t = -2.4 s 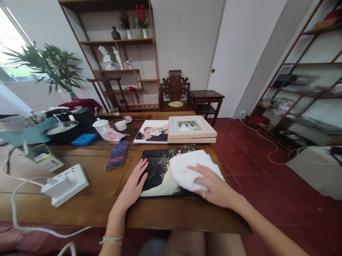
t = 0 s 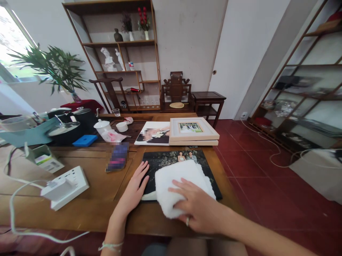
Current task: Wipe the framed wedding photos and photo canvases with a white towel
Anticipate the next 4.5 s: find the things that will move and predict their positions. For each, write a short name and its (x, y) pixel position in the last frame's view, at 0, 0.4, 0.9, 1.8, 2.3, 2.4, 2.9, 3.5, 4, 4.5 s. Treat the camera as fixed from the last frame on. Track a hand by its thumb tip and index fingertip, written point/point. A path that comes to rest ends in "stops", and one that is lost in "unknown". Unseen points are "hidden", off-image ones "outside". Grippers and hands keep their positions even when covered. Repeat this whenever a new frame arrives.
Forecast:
white folded towel: (183, 187) (178, 156) (182, 193) (178, 190) (182, 162) (176, 166) (189, 187) (181, 185) (206, 189) (196, 153)
right hand: (177, 221)/(172, 211) (169, 169)/(165, 165) (174, 229)/(171, 223) (166, 222)/(165, 215) (170, 175)/(166, 170) (164, 183)/(160, 178) (188, 217)/(180, 215) (173, 216)/(168, 211) (214, 217)/(204, 219) (194, 165)/(191, 165)

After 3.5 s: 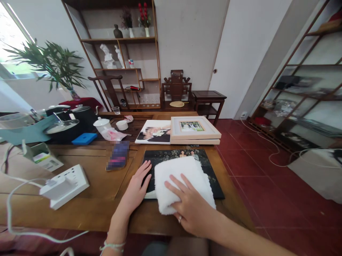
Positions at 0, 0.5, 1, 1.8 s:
white folded towel: (183, 184) (208, 188) (198, 152) (196, 154)
right hand: (175, 215)/(170, 210) (217, 217)/(207, 219) (196, 164)/(192, 164) (191, 167)/(185, 165)

